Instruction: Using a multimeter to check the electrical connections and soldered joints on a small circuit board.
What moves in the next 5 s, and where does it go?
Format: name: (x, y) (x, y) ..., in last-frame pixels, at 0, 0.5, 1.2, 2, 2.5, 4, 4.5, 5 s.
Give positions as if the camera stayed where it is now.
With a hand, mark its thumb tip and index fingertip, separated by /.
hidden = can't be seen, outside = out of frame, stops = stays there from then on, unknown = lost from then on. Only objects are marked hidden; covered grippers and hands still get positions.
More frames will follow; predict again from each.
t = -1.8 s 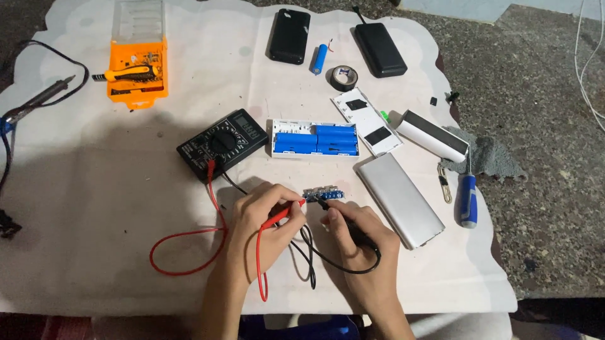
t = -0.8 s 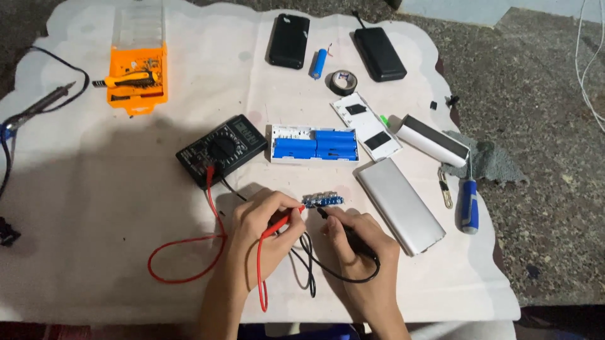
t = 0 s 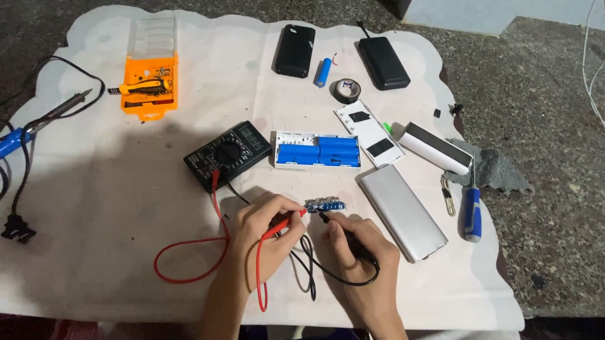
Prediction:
left hand: (296, 216)/(299, 217) (294, 219)/(292, 220) (295, 215)/(295, 215) (308, 213)/(311, 216) stops

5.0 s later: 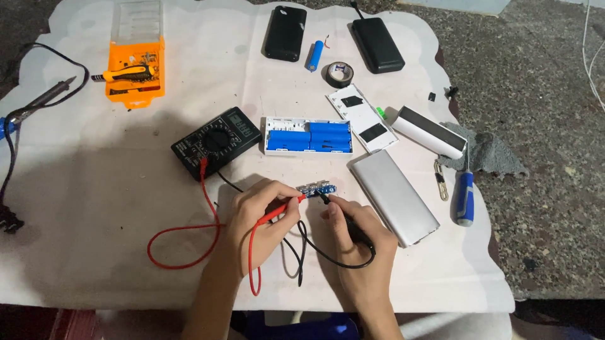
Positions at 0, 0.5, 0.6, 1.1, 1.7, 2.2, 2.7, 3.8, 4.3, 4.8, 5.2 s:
right hand: (332, 208)/(325, 201) (331, 209)/(324, 201) (331, 210)/(323, 201) (332, 210)/(323, 203) (347, 206)/(338, 199) (341, 208)/(333, 199) (339, 208)/(332, 199) (338, 210)/(329, 206) (340, 209)/(331, 204) (340, 209)/(330, 204) (351, 208)/(341, 204)

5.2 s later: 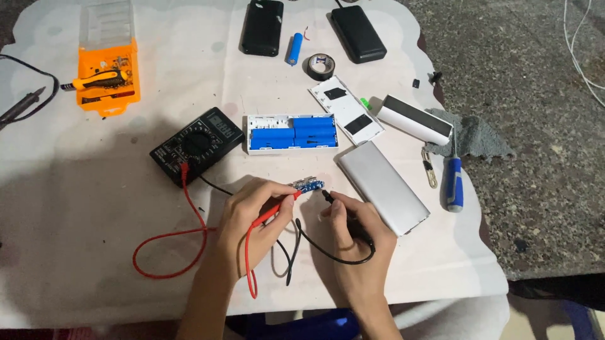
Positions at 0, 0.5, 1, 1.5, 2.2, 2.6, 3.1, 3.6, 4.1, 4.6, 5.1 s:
red multimeter probe: (275, 209) (275, 209) (302, 206) (298, 207) (293, 211) (269, 211) (274, 212) stops
left hand: (290, 200)/(294, 194) (293, 199)/(294, 193) (318, 197)/(321, 190) (313, 198)/(315, 194) (309, 199)/(310, 196) (286, 198)/(287, 193) (288, 200)/(288, 198) (292, 199)/(294, 195) (291, 199)/(293, 195) (290, 199)/(292, 196) (287, 198)/(285, 197)

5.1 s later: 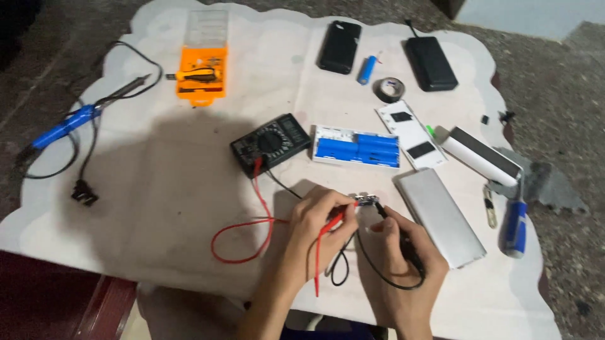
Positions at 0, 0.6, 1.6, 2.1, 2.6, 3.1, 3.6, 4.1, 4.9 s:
red multimeter probe: (337, 218) (319, 227) (323, 208) (322, 207) (326, 212) (325, 212) (323, 209) (323, 206) (330, 192)
black multimeter probe: (402, 237) (404, 241) (406, 238) (388, 232) (386, 233) (386, 234) (387, 219) (411, 220) (415, 181)
small blue circuit board: (364, 199) (361, 205) (364, 197) (364, 190) (363, 190) (363, 190) (363, 190) (365, 192) (364, 177)
left hand: (350, 209)/(350, 207) (333, 210)/(336, 208) (339, 200)/(340, 197) (340, 201)/(342, 198) (344, 205)/(344, 207) (342, 204)/(342, 204) (338, 206)/(336, 206) (342, 201)/(345, 197) (346, 186)/(347, 184)
right hand: (389, 222)/(381, 215) (393, 223)/(382, 216) (396, 222)/(388, 211) (377, 221)/(370, 207) (373, 220)/(365, 208) (373, 221)/(365, 211) (366, 207)/(363, 204) (383, 208)/(379, 205) (395, 173)/(389, 172)

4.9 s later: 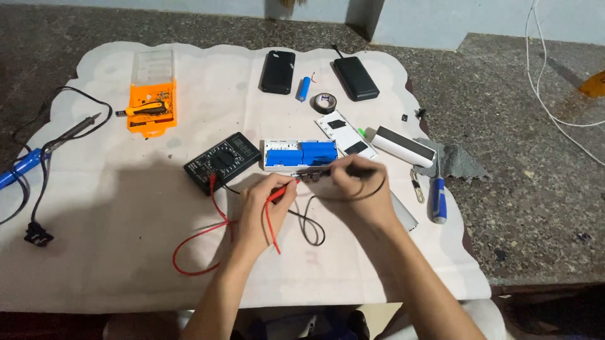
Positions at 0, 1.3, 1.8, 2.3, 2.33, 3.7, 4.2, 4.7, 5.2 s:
red multimeter probe: (281, 192) (256, 206) (256, 202) (258, 198) (259, 195) (284, 192) (284, 195) stops
black multimeter probe: (350, 171) hidden hidden (375, 256) (372, 257) (342, 186) (346, 190) (345, 197) (344, 199)
black digital multimeter: (223, 162) (228, 170) (233, 179) stops
left hand: (293, 184)/(295, 183) (272, 205)/(275, 200) (269, 202)/(272, 196) (270, 196)/(271, 187) (271, 193)/(273, 187) (295, 183)/(294, 179) (295, 186)/(295, 182) stops
right hand: (333, 167)/(329, 167) (414, 288)/(420, 279) (317, 319)/(327, 321) (339, 261)/(323, 297) (333, 262)/(317, 295) (330, 180)/(326, 173) (334, 185)/(329, 182) (335, 194)/(331, 191) (333, 194)/(333, 195)

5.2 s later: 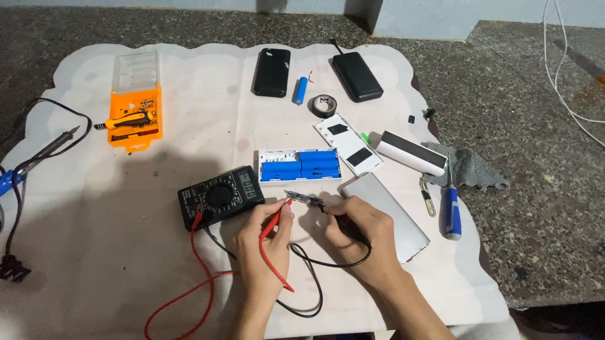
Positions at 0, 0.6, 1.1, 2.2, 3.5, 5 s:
red multimeter probe: (275, 220) (275, 219) (274, 218) (295, 219) (281, 220) (279, 219)
black multimeter probe: (344, 223) (343, 222) (342, 220) (201, 192) (340, 231) (333, 231)
black digital multimeter: (220, 197) (220, 197) (220, 197) (197, 197) (213, 189) (213, 189)
left hand: (287, 210)/(287, 205) (288, 210)/(287, 205) (283, 208)/(284, 210) (301, 229)/(289, 214) (290, 209)/(290, 210) (292, 208)/(293, 210)
right hand: (332, 218)/(332, 218) (327, 217)/(330, 218) (328, 216)/(325, 214) (238, 187)/(188, 192) (330, 220)/(317, 212) (322, 224)/(314, 212)

